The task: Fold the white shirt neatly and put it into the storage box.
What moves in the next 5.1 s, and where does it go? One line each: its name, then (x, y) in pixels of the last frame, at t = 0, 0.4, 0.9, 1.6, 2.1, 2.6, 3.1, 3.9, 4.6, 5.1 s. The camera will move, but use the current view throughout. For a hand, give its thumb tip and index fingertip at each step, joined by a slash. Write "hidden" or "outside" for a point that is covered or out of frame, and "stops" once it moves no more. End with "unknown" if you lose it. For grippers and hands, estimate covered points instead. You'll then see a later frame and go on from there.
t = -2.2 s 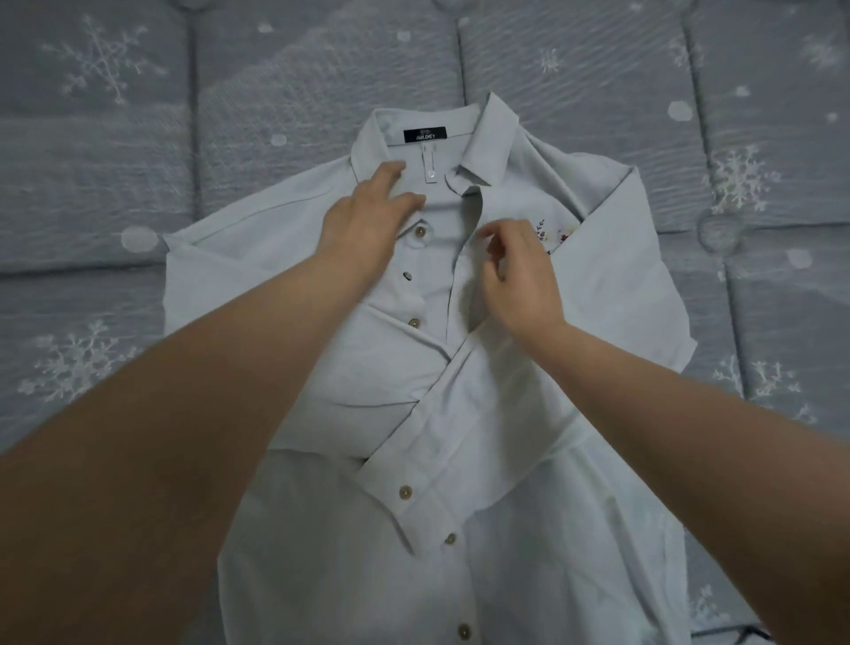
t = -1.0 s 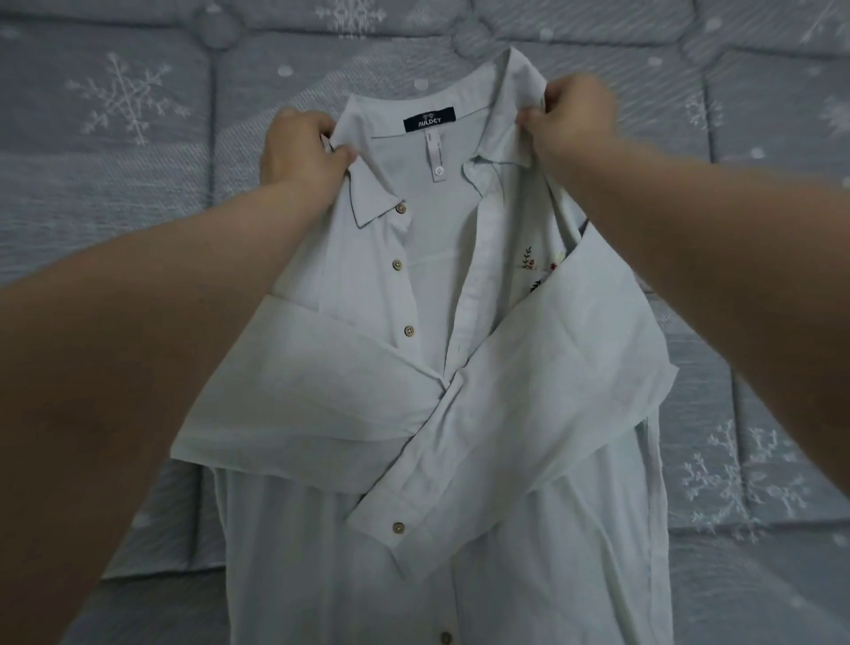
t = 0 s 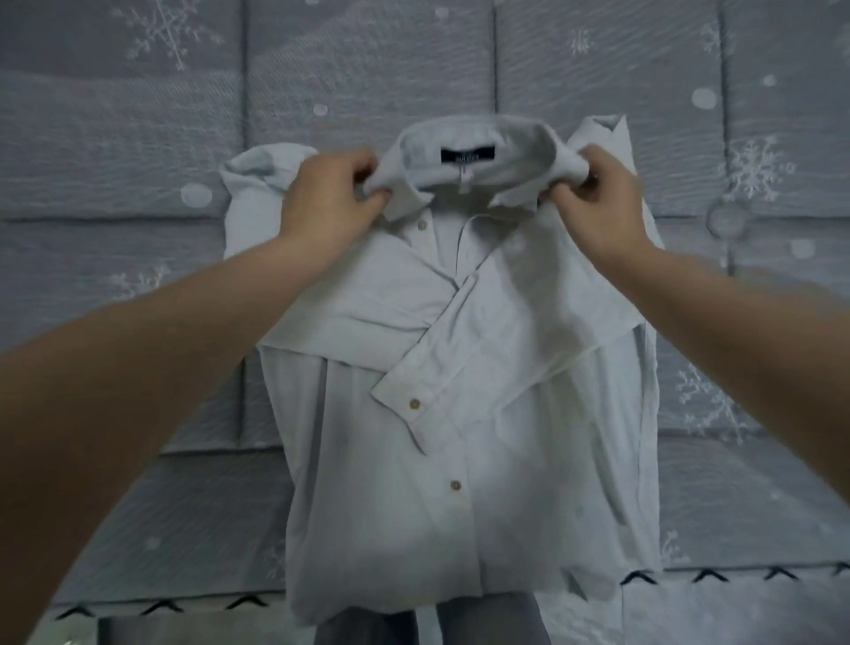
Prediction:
white button-up shirt: (458, 352) (459, 407) (477, 447) (468, 478) (460, 495) (441, 468) (492, 452) (454, 459) (478, 501) (453, 535)
left hand: (382, 191)/(371, 192) (388, 436)/(392, 409) (412, 599)/(431, 573) (390, 525)/(373, 477) (296, 445)/(296, 423) (280, 367)/(268, 345) (482, 461)/(473, 406) (672, 534)/(629, 490) (614, 573)/(607, 561) (518, 594)/(514, 597)
right hand: (560, 187)/(569, 191) (565, 410)/(567, 387) (596, 546)/(589, 499) (580, 531)/(577, 475) (571, 449)/(571, 405) (517, 351)/(509, 327) (562, 386)/(576, 337) (620, 376)/(633, 302) (621, 362)/(620, 333) (497, 404)/(496, 404)

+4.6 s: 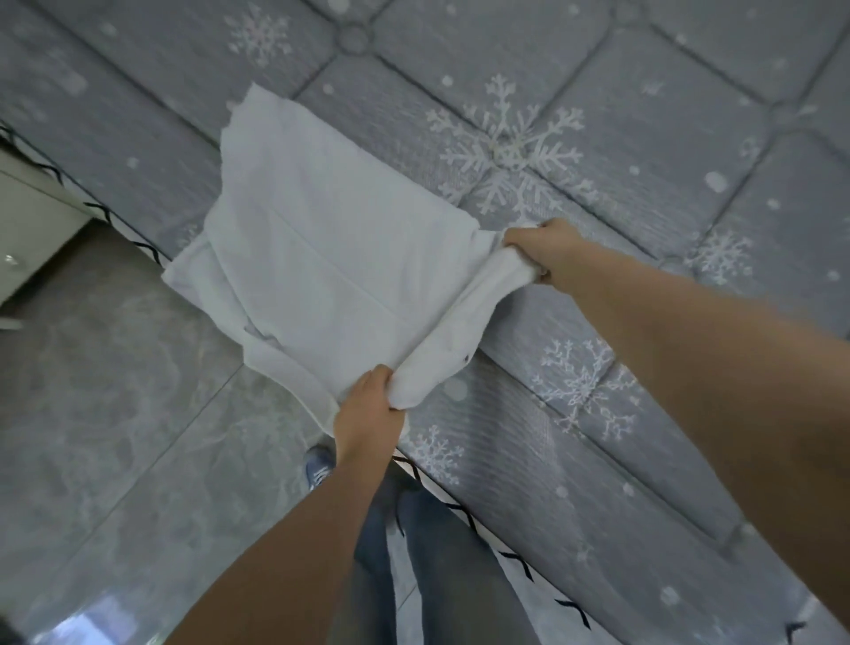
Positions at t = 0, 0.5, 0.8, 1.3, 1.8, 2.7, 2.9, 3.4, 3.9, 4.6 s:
white button-up shirt: (343, 263) (306, 248) (284, 239) (253, 227) (275, 238) (272, 232) (258, 204) (184, 37) outside (527, 590)
left hand: (391, 403)/(393, 390) (316, 340)/(312, 341) (258, 295)/(251, 282) (192, 258)/(179, 249) (239, 279)/(235, 239) (225, 248)/(218, 238) (207, 227)/(203, 213) (67, 67)/(58, 50) outside (431, 264)/(498, 275)
right hand: (504, 238)/(523, 236) (399, 164)/(399, 165) (355, 148)/(340, 147) (236, 122)/(247, 105) (273, 160)/(273, 144) (262, 125)/(281, 116) (261, 93)/(287, 88) outside outside unknown

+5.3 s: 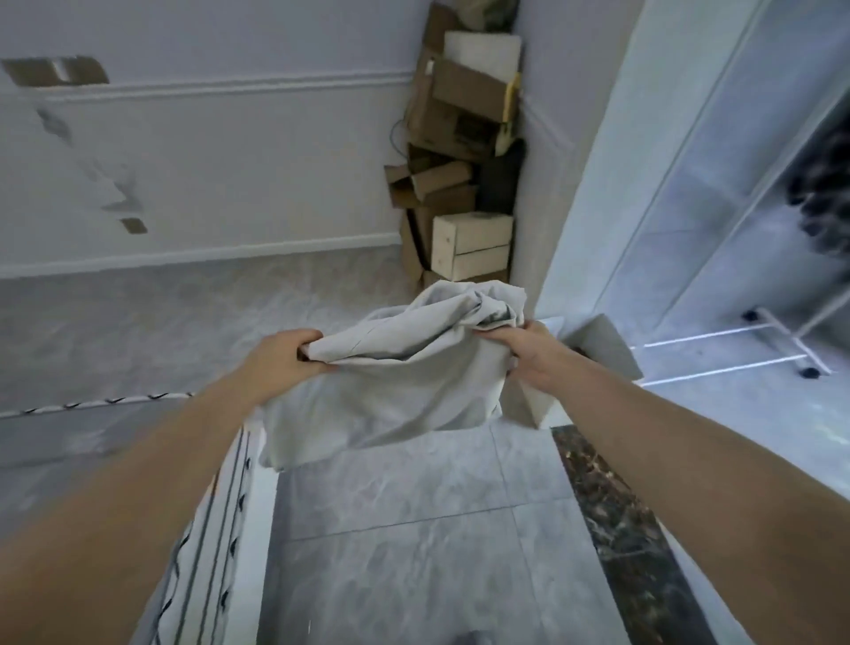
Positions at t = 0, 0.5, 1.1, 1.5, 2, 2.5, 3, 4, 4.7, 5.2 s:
white button-up shirt: (398, 372) (564, 315) (609, 256) (644, 246) (615, 290) (602, 315) (598, 336) (571, 361) (563, 369) (568, 370)
left hand: (337, 371)/(322, 364) (522, 296)/(513, 292) (574, 244)/(565, 238) (594, 254)/(599, 243) (573, 299)/(577, 292) (566, 326)/(569, 326) (569, 337)/(566, 338) (537, 343)/(536, 342) (552, 390)/(545, 377) (561, 377)/(546, 363)
right hand: (471, 329)/(489, 324) (641, 302)/(649, 305) (676, 247)/(684, 252) (683, 249)/(687, 255) (645, 295)/(651, 295) (628, 315)/(628, 317) (630, 330)/(628, 328) (591, 345)/(592, 333) (599, 391)/(584, 374) (577, 376)/(573, 355)

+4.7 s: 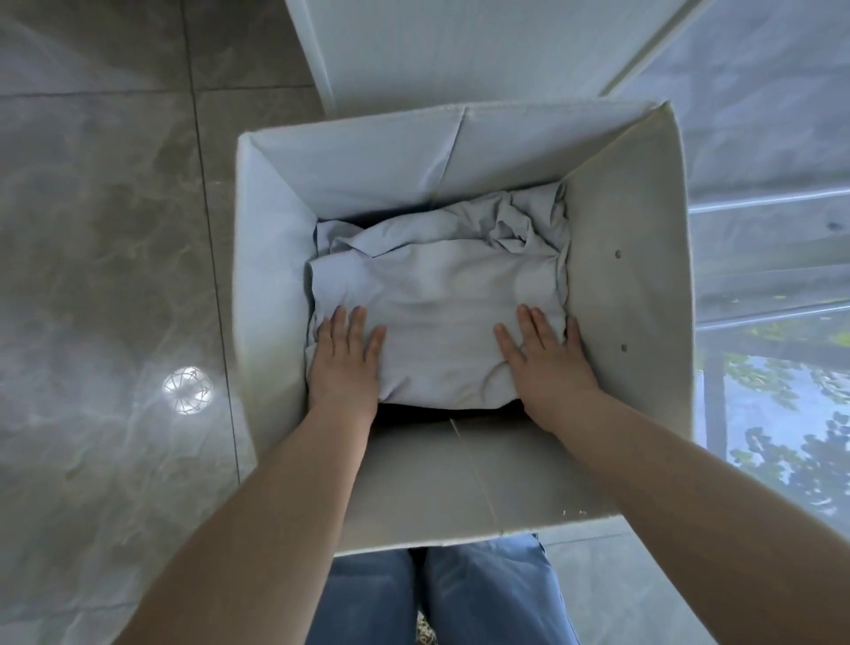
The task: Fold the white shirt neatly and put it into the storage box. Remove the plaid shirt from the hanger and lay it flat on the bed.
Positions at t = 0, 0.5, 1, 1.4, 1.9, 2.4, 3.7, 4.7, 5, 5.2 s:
white button-up shirt: (438, 306) (443, 327) (439, 333) (453, 352) stops
left hand: (386, 369)/(380, 316) (420, 335)/(390, 277) (409, 329)/(373, 275) (350, 423)/(343, 389) unknown
right hand: (524, 384)/(502, 317) (473, 337)/(484, 262) (471, 316)/(495, 266) (537, 431)/(537, 416) unknown

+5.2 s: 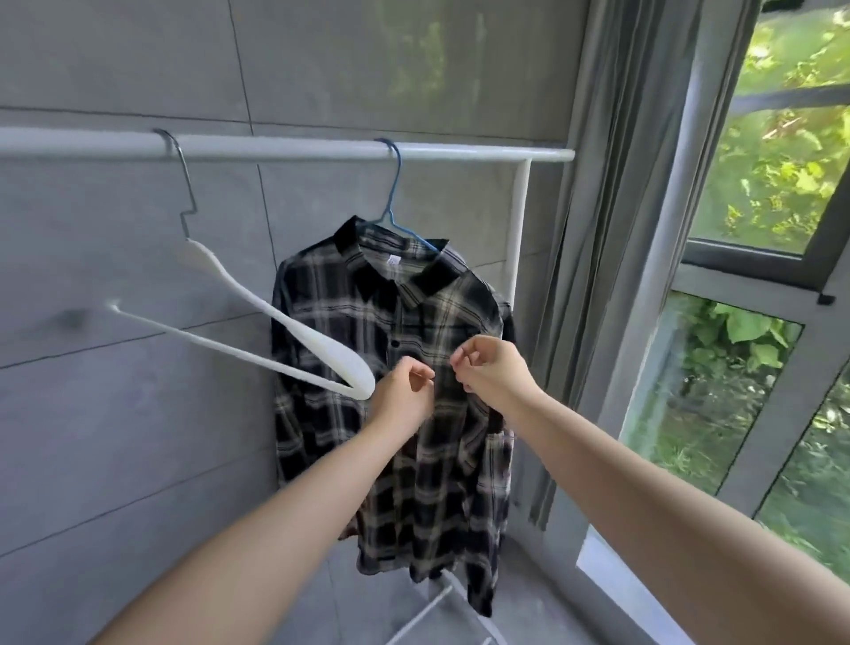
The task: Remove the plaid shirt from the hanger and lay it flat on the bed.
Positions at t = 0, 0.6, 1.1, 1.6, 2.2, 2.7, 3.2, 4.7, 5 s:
black and white plaid shirt: (405, 419) (422, 398) (424, 380) (488, 396) (617, 474) (590, 547) (538, 604) (568, 594) (564, 604)
blue wire hanger: (389, 219) (392, 222) (400, 198) (475, 219) (586, 293) (578, 316) (514, 352) (548, 354) (549, 344)
left hand: (428, 380)/(434, 377) (392, 342)/(393, 330) (396, 355)/(402, 344) (497, 336)/(500, 319) (651, 382)/(650, 365) (694, 425)/(698, 420) (649, 487)/(653, 482) (680, 494)/(705, 479) (673, 508)/(694, 504)
right hand: (467, 367)/(451, 367) (449, 269)/(454, 235) (466, 232)/(475, 250) (558, 248)/(571, 269) (700, 306)/(684, 322) (696, 329)/(678, 349) (653, 362)/(641, 381) (689, 367)/(666, 384) (701, 365)/(664, 385)

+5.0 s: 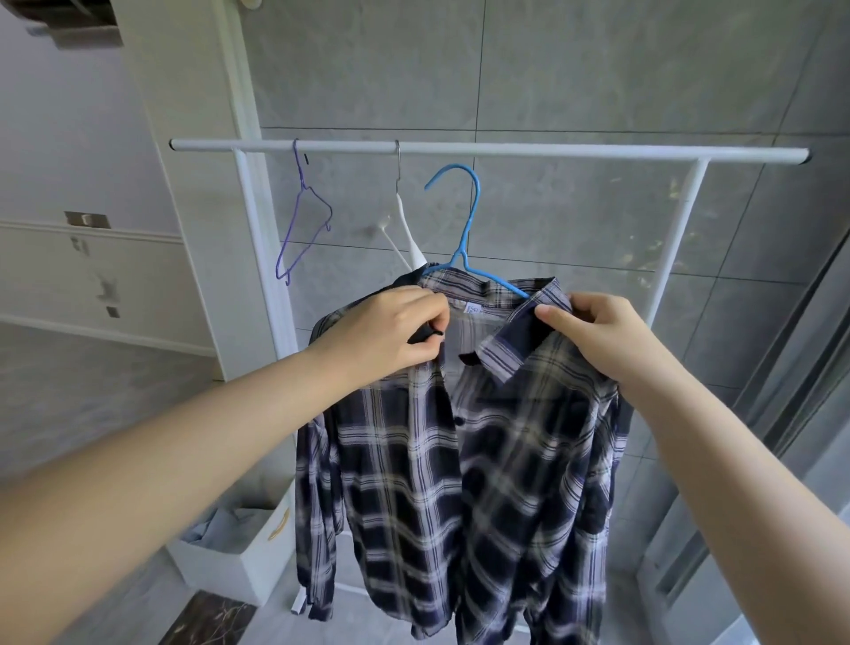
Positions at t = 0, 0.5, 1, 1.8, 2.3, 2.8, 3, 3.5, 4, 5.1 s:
black and white plaid shirt: (467, 459) (457, 445) (441, 436) (413, 452) (427, 454) (351, 472) (328, 464) (329, 462) (342, 448) (417, 404)
blue wire hanger: (462, 263) (467, 252) (475, 234) (469, 272) (465, 309) (462, 309) (456, 307) (479, 339) (536, 318) (509, 217)
left hand: (431, 331)/(432, 327) (413, 281)/(391, 243) (373, 244)/(362, 233) (369, 250)/(375, 242) (376, 270)/(378, 274) (383, 272)/(381, 281) (374, 270)/(348, 290) (336, 295)/(334, 301) (350, 309)/(355, 317) (432, 312)/(427, 309)
right hand: (536, 302)/(541, 323) (517, 291)/(569, 333) (566, 324)/(562, 322) (577, 361)/(541, 342) (604, 347)/(576, 325) (522, 336)/(495, 354) (515, 341)/(494, 362) (550, 361)/(531, 381) (591, 371)/(557, 353) (518, 238)/(522, 213)

